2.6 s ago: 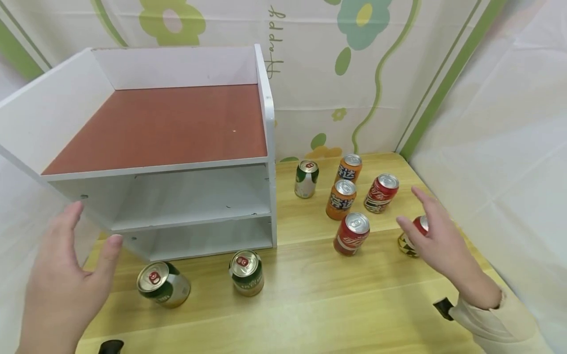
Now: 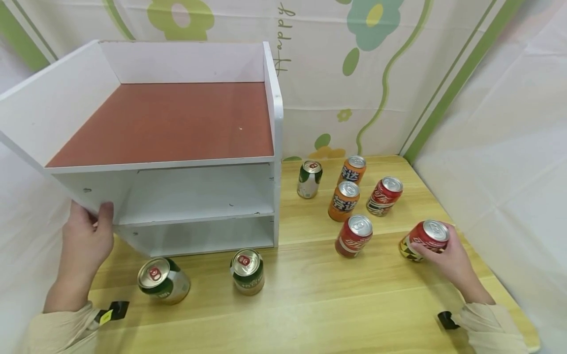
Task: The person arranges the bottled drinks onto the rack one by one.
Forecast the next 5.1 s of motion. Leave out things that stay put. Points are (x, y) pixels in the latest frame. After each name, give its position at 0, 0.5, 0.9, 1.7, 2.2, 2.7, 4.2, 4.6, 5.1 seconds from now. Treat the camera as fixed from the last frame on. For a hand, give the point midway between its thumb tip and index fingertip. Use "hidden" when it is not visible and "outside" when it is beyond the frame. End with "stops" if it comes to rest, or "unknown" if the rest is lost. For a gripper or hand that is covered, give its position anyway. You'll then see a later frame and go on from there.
red Coca-Cola can with yellow and black pattern: (423, 242) (424, 242) (426, 244) (430, 232) (432, 225) (427, 223) (371, 220) (345, 222) (318, 222)
right hand: (427, 236) (428, 236) (430, 237) (433, 227) (434, 217) (428, 215) (366, 212) (338, 215) (308, 218)

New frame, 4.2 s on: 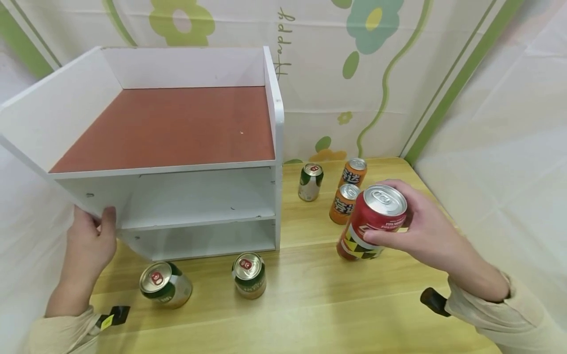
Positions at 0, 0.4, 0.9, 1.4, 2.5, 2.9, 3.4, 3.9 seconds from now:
red Coca-Cola can with yellow and black pattern: (373, 223) (349, 225) (320, 226) (288, 234) (217, 228) (188, 220) (171, 189) (144, 151)
right hand: (368, 214) (340, 217) (309, 221) (275, 231) (198, 227) (166, 215) (146, 179) (115, 132)

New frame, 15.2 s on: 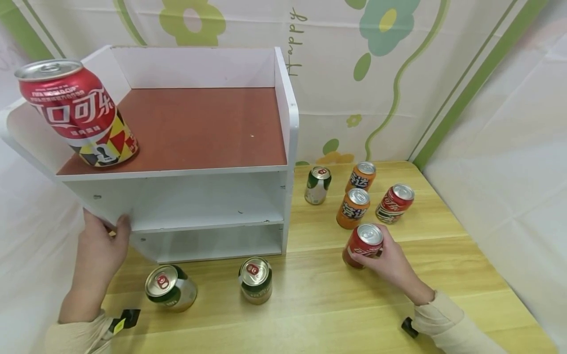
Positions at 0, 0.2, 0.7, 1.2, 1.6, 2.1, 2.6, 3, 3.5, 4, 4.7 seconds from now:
red Coca-Cola can with purple pattern: (362, 246) (362, 247) (358, 250) (358, 251) (357, 248) (352, 248) (340, 244) (336, 241) (328, 240) (317, 242) (298, 243)
right hand: (362, 241) (361, 241) (357, 245) (354, 247) (354, 245) (348, 244) (337, 239) (331, 237) (322, 236) (311, 238) (289, 241)

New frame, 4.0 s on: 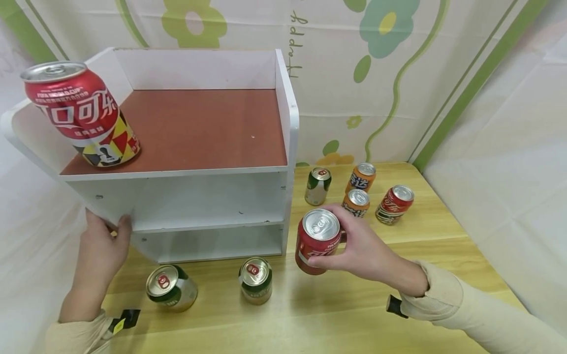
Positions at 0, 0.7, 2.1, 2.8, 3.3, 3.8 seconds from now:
red Coca-Cola can with purple pattern: (317, 242) (298, 243) (250, 197) (205, 153) hidden hidden
right hand: (311, 239) (289, 241) (237, 192) (183, 133) unknown

